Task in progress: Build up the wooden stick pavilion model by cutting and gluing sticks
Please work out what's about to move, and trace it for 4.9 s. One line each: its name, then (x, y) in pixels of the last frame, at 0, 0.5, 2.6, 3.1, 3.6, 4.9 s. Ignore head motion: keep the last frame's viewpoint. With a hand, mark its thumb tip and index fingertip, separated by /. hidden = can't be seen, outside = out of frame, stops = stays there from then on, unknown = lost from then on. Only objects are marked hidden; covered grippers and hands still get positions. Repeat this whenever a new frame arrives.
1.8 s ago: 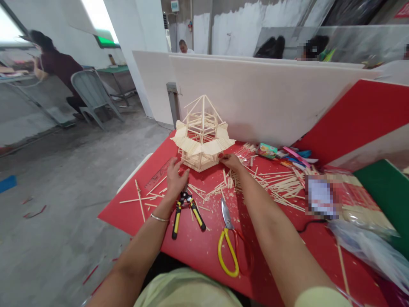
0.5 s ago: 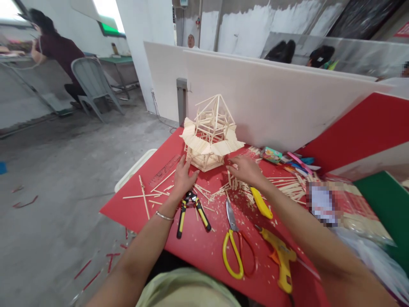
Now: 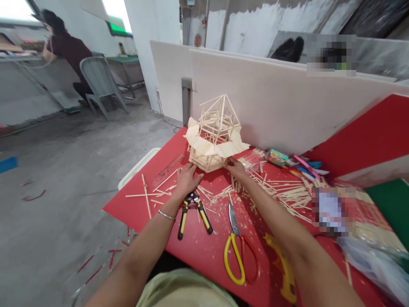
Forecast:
left hand: (202, 175)/(199, 165) (203, 175)/(200, 165) (193, 119)/(190, 128) (194, 113)/(190, 122) (194, 113)/(191, 124) (183, 129)/(187, 136)
right hand: (224, 164)/(224, 162) (225, 165)/(225, 162) (242, 125)/(237, 134) (246, 123)/(240, 133) (248, 123)/(241, 134) (245, 144)/(242, 146)

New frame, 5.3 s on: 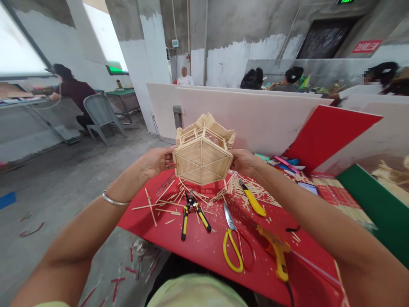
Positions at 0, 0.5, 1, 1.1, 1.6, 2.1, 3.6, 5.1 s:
wooden stick pavilion model: (203, 152) (205, 139) (205, 152) (205, 155) (208, 158) stops
left hand: (176, 148)/(179, 152) (182, 165)/(180, 163) (195, 173)/(192, 169) (195, 173)/(193, 169) (195, 176)/(195, 173) (195, 177)/(195, 172) (195, 181)/(190, 167) unknown
right hand: (223, 153)/(223, 154) (221, 162)/(219, 160) (220, 171)/(218, 170) (219, 171)/(218, 171) (220, 175)/(219, 174) (222, 176)/(220, 175) unknown

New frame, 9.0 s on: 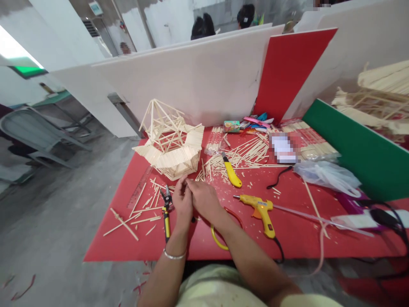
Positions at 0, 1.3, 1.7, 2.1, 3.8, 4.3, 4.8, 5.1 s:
left hand: (190, 184)/(186, 177) (190, 186)/(188, 177) (190, 186)/(188, 178) (189, 186)/(188, 178) (185, 187)/(184, 181) (181, 186)/(183, 180) (142, 163)/(144, 167) (145, 155)/(144, 152)
right hand: (191, 189)/(187, 181) (191, 189)/(188, 183) (192, 190)/(188, 183) (192, 190)/(188, 184) (192, 199)/(182, 187) unknown

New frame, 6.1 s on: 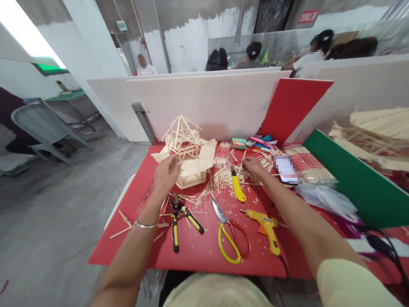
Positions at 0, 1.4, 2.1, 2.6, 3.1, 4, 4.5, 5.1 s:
bunch of wooden sticks: (261, 165) (261, 165) (261, 165) (260, 166) (259, 166) (258, 161) (244, 168) (254, 180)
left hand: (180, 164)/(178, 157) (217, 193)/(219, 184) (215, 188)/(214, 179) (215, 187)/(213, 179) (219, 189)/(218, 179) (227, 187)/(227, 179) (235, 176)/(237, 182) (220, 181)/(224, 188)
right hand: (239, 160)/(241, 160) (228, 167)/(230, 163) (252, 168)/(249, 161) unknown

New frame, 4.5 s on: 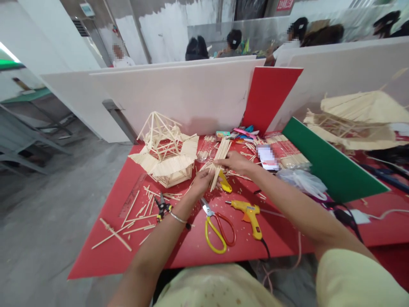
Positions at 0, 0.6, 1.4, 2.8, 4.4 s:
bunch of wooden sticks: (220, 162) (235, 172) (230, 169) stops
single thin wooden stick: hidden (203, 166) (171, 154) (160, 130) (155, 145)
left hand: (216, 170)/(219, 175) (201, 176)/(206, 184) (168, 169)/(171, 178) (155, 114)/(156, 113) (140, 131)/(140, 128)
right hand: (213, 163)/(218, 165) (230, 165)/(234, 164) (169, 157)/(172, 168) (160, 139)/(163, 150) (166, 157)/(166, 162)

